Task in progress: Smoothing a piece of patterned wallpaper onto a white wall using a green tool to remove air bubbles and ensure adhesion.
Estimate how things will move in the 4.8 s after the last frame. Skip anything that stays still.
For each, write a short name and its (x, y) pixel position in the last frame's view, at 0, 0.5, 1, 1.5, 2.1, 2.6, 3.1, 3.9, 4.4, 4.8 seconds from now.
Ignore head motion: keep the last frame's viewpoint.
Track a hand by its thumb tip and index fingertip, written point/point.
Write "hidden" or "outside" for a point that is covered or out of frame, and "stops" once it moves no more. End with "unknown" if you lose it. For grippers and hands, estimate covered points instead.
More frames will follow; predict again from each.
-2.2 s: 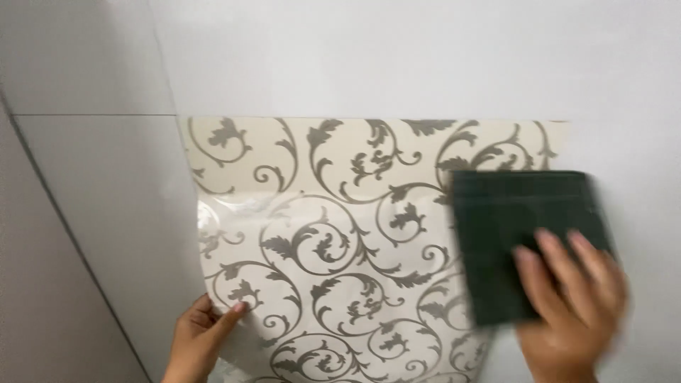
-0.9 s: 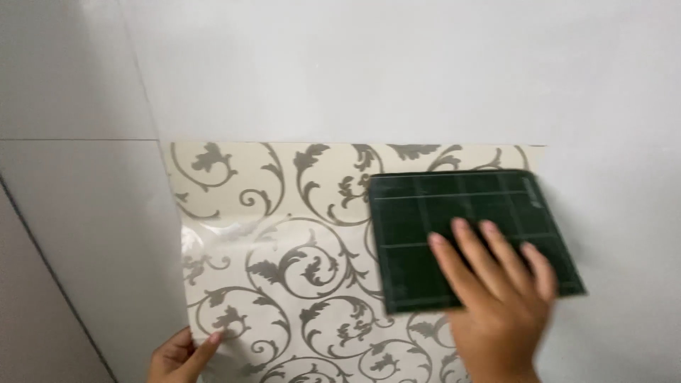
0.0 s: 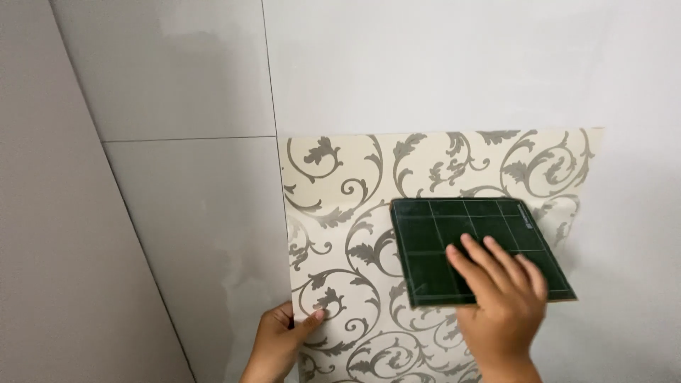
green gridded smoothing board: (475, 249) (429, 260) (411, 260) (370, 268) (398, 261) (510, 238) (568, 239) (538, 243) (436, 252) (403, 264)
cream floral-patterned wallpaper sheet: (392, 266) (343, 268) (326, 272) (472, 269) (502, 264) (412, 260) (420, 257) (436, 259) (343, 267) (504, 255)
left hand: (324, 314)/(327, 307) (322, 311)/(325, 306) (323, 310)/(327, 305) (323, 316)/(330, 306) (320, 313)/(325, 309) (313, 313)/(314, 311) (304, 265)/(308, 263) (305, 251)/(299, 257) (300, 252)/(298, 255) (304, 249)/(303, 259)
right hand: (476, 277)/(452, 251) (434, 298)/(405, 263) (406, 294)/(383, 261) (368, 290)/(339, 271) (408, 278)/(380, 256) (519, 261)/(493, 235) (561, 261)/(548, 238) (528, 265)/(511, 242) (430, 284)/(404, 254) (422, 289)/(383, 262)

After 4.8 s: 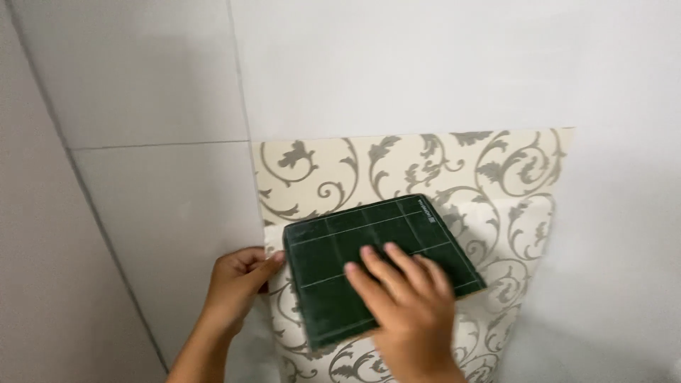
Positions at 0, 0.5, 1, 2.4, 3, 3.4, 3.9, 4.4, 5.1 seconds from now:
green gridded smoothing board: (378, 266) (525, 253) (534, 252) (448, 247) (409, 272) (377, 275) (350, 274) (340, 256) (542, 224)
cream floral-patterned wallpaper sheet: (484, 255) (407, 262) (404, 263) (360, 266) (324, 277) (294, 281) (459, 274) (460, 270) (406, 265)
left hand: (283, 253)/(283, 263) (284, 258)/(281, 269) (280, 260)/(279, 265) (284, 259)/(285, 266) (286, 258)/(285, 265) (284, 257)/(285, 264) (281, 261)/(276, 276) (282, 267)/(283, 271) (284, 261)/(279, 277)
right hand: (398, 291)/(357, 264) (542, 288)/(505, 249) (541, 281)/(511, 246) (445, 263)/(424, 247) (424, 302)/(382, 269) (386, 300)/(349, 274) (343, 289)/(319, 271) (336, 275)/(311, 257) (545, 262)/(530, 223)

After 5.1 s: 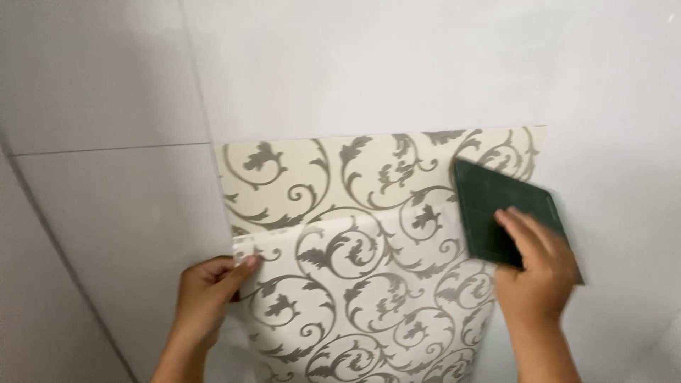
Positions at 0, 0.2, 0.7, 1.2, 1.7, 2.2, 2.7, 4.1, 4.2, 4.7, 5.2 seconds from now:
green gridded smoothing board: (513, 218) (518, 241) (541, 236) (628, 325) (576, 300) (560, 319) (551, 322) (554, 313) (556, 316) (553, 333) (549, 337)
cream floral-patterned wallpaper sheet: (381, 261) (379, 253) (364, 252) (350, 258) (381, 249) (390, 252) (388, 251) (376, 246) stops
left hand: (255, 260)/(249, 276) (252, 260)/(250, 272) (237, 259)/(236, 265) (187, 261)/(204, 271) (193, 280)/(203, 270) (253, 286)/(226, 265) (256, 280)/(229, 262) (247, 307)/(191, 257) (245, 310)/(195, 259) (257, 312)/(197, 264) (247, 318)/(194, 269)
right hand: (516, 256)/(501, 217) (511, 263)/(503, 238) (543, 256)/(523, 236) (661, 305)/(644, 289) (533, 263)/(510, 234) (522, 271)/(507, 237) (514, 277)/(500, 242) (512, 274)/(498, 250) (513, 276)/(500, 251) (508, 290)/(498, 259) (504, 292)/(494, 262)

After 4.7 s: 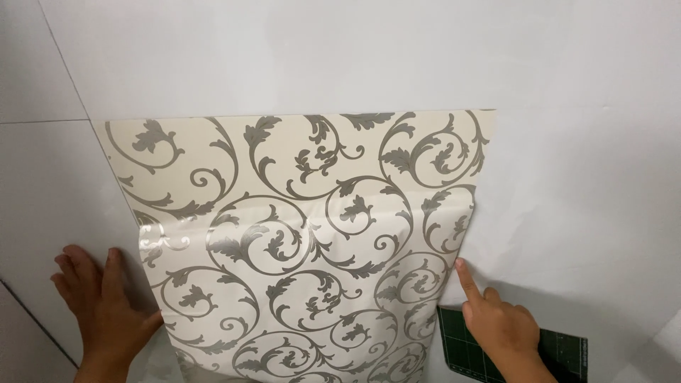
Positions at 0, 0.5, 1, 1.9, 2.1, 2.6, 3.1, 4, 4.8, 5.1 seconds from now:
green gridded smoothing board: (512, 353) (507, 358) (549, 367) (419, 311) (552, 260) (448, 223) (477, 207) (443, 250) (437, 260) (438, 228)
left hand: (179, 308)/(114, 256) (172, 313)/(112, 260) (140, 341)/(133, 330) (300, 339)/(314, 341) (165, 298)/(155, 279) (128, 237)/(110, 205) (124, 237)/(113, 205) (130, 241)/(109, 206) stops
right hand: (472, 301)/(460, 266) (468, 303)/(456, 270) (592, 364)/(591, 351) (438, 346)/(448, 356) (549, 276)/(547, 258) (449, 254)/(408, 223) (463, 235)/(435, 211) (439, 268)/(403, 250) (435, 286)/(400, 258) (433, 256)/(395, 229)

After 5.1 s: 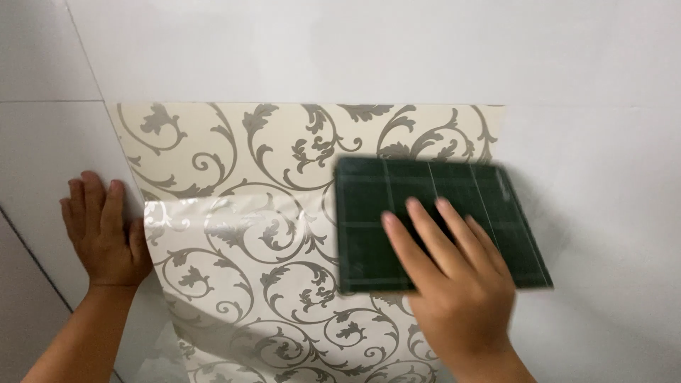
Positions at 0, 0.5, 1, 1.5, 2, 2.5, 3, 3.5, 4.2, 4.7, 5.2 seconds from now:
green gridded smoothing board: (434, 224) (386, 258) (397, 260) (400, 262) (414, 257) (360, 256) (322, 257) (287, 262) (228, 234) (182, 239) (162, 263)
right hand: (428, 255)/(386, 221) (367, 271)/(339, 253) (383, 276)/(351, 256) (392, 279)/(354, 257) (411, 277)/(365, 254) (356, 279)/(312, 254) (324, 286)/(281, 250) (293, 285)/(248, 258) (218, 251)/(189, 234) (165, 253)/(145, 239) (146, 272)/(126, 258)

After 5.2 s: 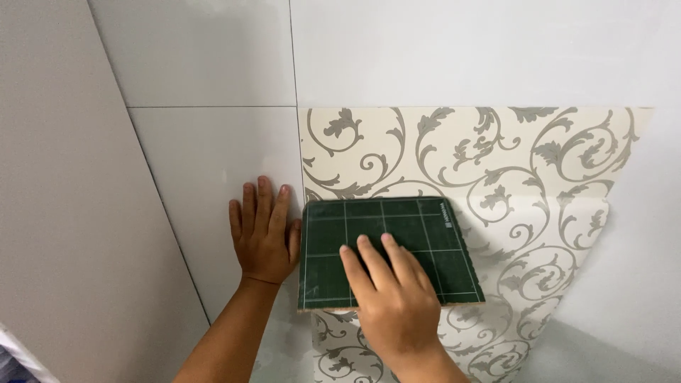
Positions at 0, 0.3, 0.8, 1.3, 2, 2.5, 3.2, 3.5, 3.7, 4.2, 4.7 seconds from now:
green gridded smoothing board: (384, 252) (384, 237) (458, 204) (508, 219) (558, 248) (594, 236) (656, 205) (633, 219) (641, 210) (676, 162) (591, 144)
right hand: (371, 261)/(345, 248) (370, 251)/(344, 238) (434, 217)/(417, 203) (498, 243)/(470, 219) (568, 281)/(529, 246) (595, 271)/(568, 234) (646, 231)/(617, 208) (628, 245)/(594, 219) (635, 233)/(600, 210) (639, 193)/(619, 191) (566, 175)/(549, 184)

